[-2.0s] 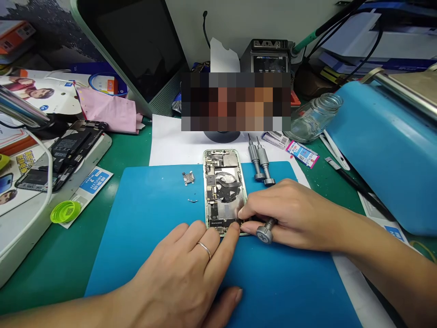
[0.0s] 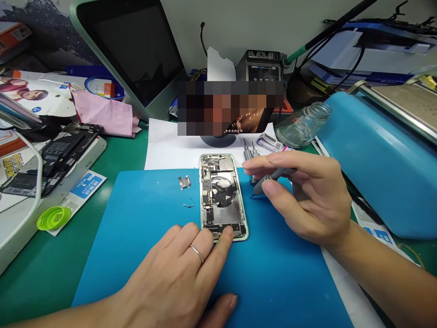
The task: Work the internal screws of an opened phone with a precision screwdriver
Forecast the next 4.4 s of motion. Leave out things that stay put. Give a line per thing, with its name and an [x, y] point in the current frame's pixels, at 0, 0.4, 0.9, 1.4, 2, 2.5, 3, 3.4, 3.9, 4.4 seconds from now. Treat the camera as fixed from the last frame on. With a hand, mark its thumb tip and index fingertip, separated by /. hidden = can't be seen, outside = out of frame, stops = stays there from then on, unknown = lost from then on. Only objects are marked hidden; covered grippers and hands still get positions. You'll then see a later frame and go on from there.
grey precision screwdriver: [272, 179] [281, 179] [277, 183] [283, 194] [271, 202] [270, 202] [270, 201] [267, 205] [267, 203] [271, 197]
right hand: [262, 187]/[269, 160] [260, 189]/[282, 143] [259, 192]/[277, 150] [263, 201]/[285, 160] [252, 211]/[261, 175] [252, 208]/[265, 171] [254, 208]/[263, 169] [252, 212]/[261, 175] [249, 211]/[259, 172] [253, 208]/[268, 165]

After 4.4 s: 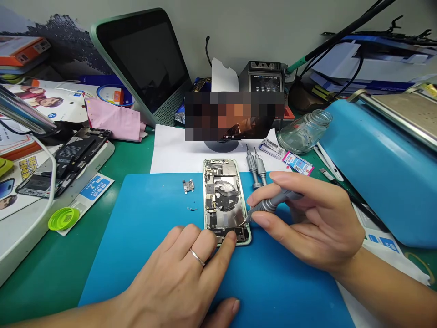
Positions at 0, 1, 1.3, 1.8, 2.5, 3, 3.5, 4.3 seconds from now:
right hand: [255, 213]/[269, 172] [254, 216]/[263, 180] [255, 212]/[268, 175] [257, 209]/[270, 170] [254, 212]/[269, 174] [252, 209]/[262, 172] [251, 210]/[263, 173] [254, 208]/[268, 175]

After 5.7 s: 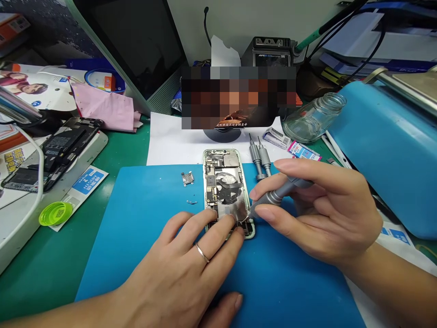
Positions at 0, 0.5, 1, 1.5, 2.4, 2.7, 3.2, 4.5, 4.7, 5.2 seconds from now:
grey precision screwdriver: [279, 194] [283, 194] [355, 177] hidden hidden hidden hidden hidden hidden [257, 215]
left hand: [235, 275]/[246, 230] [235, 275]/[246, 233] [237, 272]/[244, 228] [242, 279]/[243, 227] [245, 282]/[241, 230] [243, 285]/[240, 231] [244, 286]/[242, 231] [244, 284]/[241, 232] [245, 284]/[242, 232] [242, 280]/[241, 232]
right hand: [257, 203]/[277, 162] [259, 204]/[284, 160] [314, 175]/[328, 145] [244, 219]/[235, 214] [248, 218]/[234, 212] [244, 221]/[231, 212] [244, 223]/[233, 213] [244, 226]/[229, 220] [243, 223]/[228, 218] [250, 214]/[237, 216]

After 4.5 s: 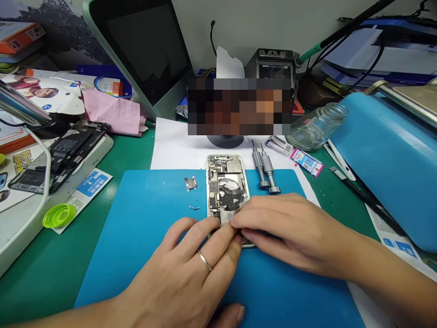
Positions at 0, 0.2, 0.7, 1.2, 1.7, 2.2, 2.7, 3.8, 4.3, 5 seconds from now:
grey precision screwdriver: hidden hidden [260, 223] [265, 220] [283, 204] [330, 195] [319, 199] hidden hidden hidden
left hand: [247, 295]/[244, 240] [248, 295]/[245, 240] [244, 291]/[244, 240] [238, 286]/[244, 238] [240, 290]/[245, 241] [240, 297]/[244, 243] [240, 289]/[246, 241] [235, 288]/[245, 245] [239, 285]/[245, 280] [236, 281]/[242, 286]
right hand: [247, 234]/[232, 227] [246, 231]/[231, 226] [253, 222]/[240, 224] [256, 215]/[242, 214] [270, 204]/[256, 200] [313, 188]/[304, 183] [316, 203]/[302, 191] unknown

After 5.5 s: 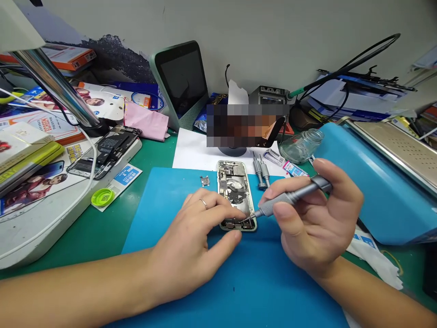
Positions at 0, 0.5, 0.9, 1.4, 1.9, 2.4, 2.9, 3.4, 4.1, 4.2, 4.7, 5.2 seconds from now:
grey precision screwdriver: [292, 197] [286, 196] [286, 197] [289, 199] [289, 203] [284, 200] [283, 198] [292, 194] [283, 188] [283, 188] [279, 184] [280, 178]
left hand: [238, 230]/[249, 221] [237, 226]/[249, 227] [238, 227]/[247, 234] [237, 226]/[243, 238] [236, 226]/[243, 236] [235, 226]/[242, 236] [236, 226]/[243, 238] [235, 234]/[241, 237] [239, 261]/[246, 223] [239, 260]/[246, 223] [236, 257]/[244, 223] [248, 265]/[256, 228]
right hand: [275, 204]/[319, 165] [268, 202]/[308, 163] [268, 205]/[308, 166] [267, 207]/[313, 171] [267, 211]/[312, 177] [270, 210]/[308, 168] [275, 208]/[311, 168] [283, 202]/[322, 165] [269, 196]/[305, 164] [269, 196]/[303, 165] [268, 191]/[293, 161] [272, 180]/[289, 154]

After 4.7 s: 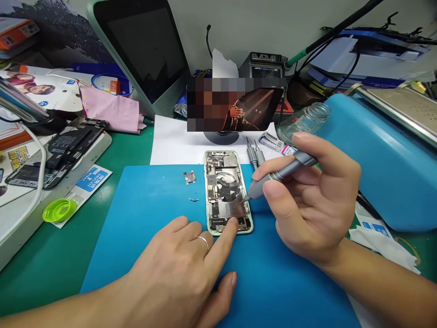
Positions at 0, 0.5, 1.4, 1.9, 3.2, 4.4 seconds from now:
grey precision screwdriver: [279, 175] [279, 167] [277, 164] [277, 165] [272, 167] [273, 166]
left hand: [228, 266]/[238, 222] [243, 277]/[252, 231] [255, 298]/[247, 231] [244, 286]/[248, 230] [249, 289]/[250, 231] [249, 293]/[246, 228]
right hand: [264, 185]/[300, 140] [269, 169]/[291, 131] [265, 170]/[288, 129] [270, 167]/[286, 129] [265, 170]/[280, 132] [269, 170]/[282, 131]

